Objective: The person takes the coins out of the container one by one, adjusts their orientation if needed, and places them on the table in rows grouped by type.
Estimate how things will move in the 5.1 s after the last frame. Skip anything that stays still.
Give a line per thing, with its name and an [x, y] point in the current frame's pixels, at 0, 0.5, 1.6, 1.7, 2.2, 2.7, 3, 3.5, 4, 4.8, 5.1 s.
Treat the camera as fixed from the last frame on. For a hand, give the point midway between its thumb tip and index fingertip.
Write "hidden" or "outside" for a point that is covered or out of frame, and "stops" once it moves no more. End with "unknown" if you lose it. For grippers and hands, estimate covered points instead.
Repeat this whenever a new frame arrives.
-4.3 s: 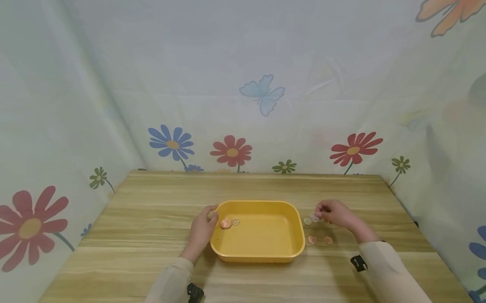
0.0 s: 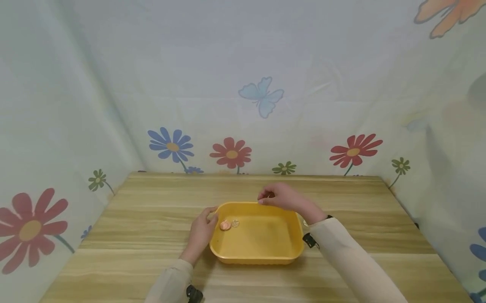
copper coin: [226, 225] [226, 225] [226, 225] [226, 225] [225, 226] [226, 225] [230, 221] [243, 212] [271, 212] [312, 226] [322, 229]
right hand: [255, 201] [236, 209] [219, 223] [219, 224] [220, 224] [224, 222] [228, 216] [241, 208] [267, 207] [306, 221] [317, 225]

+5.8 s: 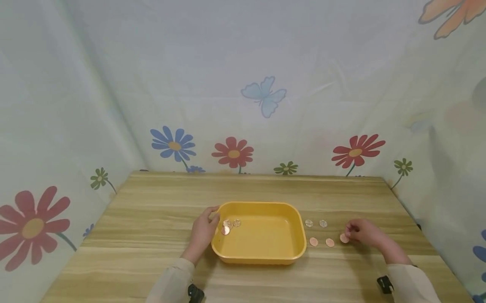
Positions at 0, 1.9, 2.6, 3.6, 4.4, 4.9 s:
right hand: [339, 231] [338, 226] [282, 204] [229, 217] [221, 227] [222, 226]

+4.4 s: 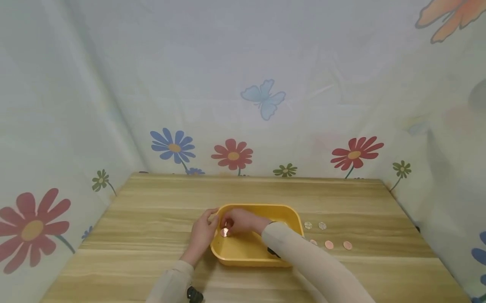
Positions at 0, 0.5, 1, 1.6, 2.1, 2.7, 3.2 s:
copper coin: [225, 231] [225, 232] [230, 226] [252, 212] [282, 214] [309, 225] [333, 233]
right hand: [221, 229] [221, 228] [227, 219] [251, 204] [279, 210] [305, 221] [330, 228]

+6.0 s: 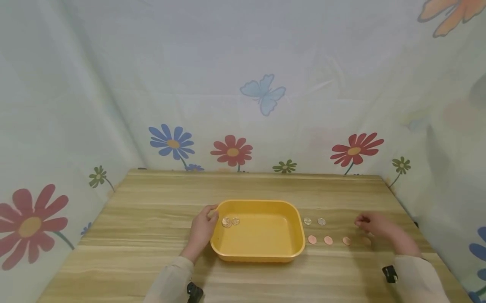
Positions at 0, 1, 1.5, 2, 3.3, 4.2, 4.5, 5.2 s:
silver coin: [226, 221] [226, 221] [226, 221] [226, 221] [226, 221] [225, 224] [228, 222] [262, 209]
right hand: [346, 221] [270, 202] [247, 206] [232, 213] [222, 221] [222, 221] [227, 216] [259, 204]

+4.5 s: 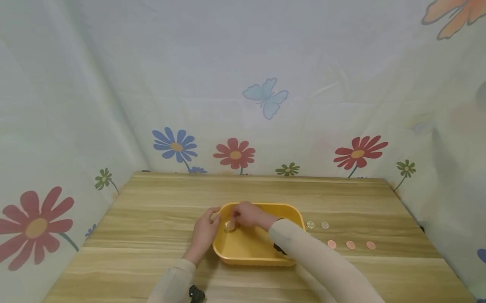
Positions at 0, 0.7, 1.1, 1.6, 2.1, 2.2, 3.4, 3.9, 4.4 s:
silver coin: [230, 225] [265, 212] [288, 217] [308, 219] [328, 221] [331, 222] [340, 224] stops
right hand: [229, 219] [261, 207] [285, 211] [304, 213] [323, 217] [326, 218] [336, 220] [336, 220] [335, 216]

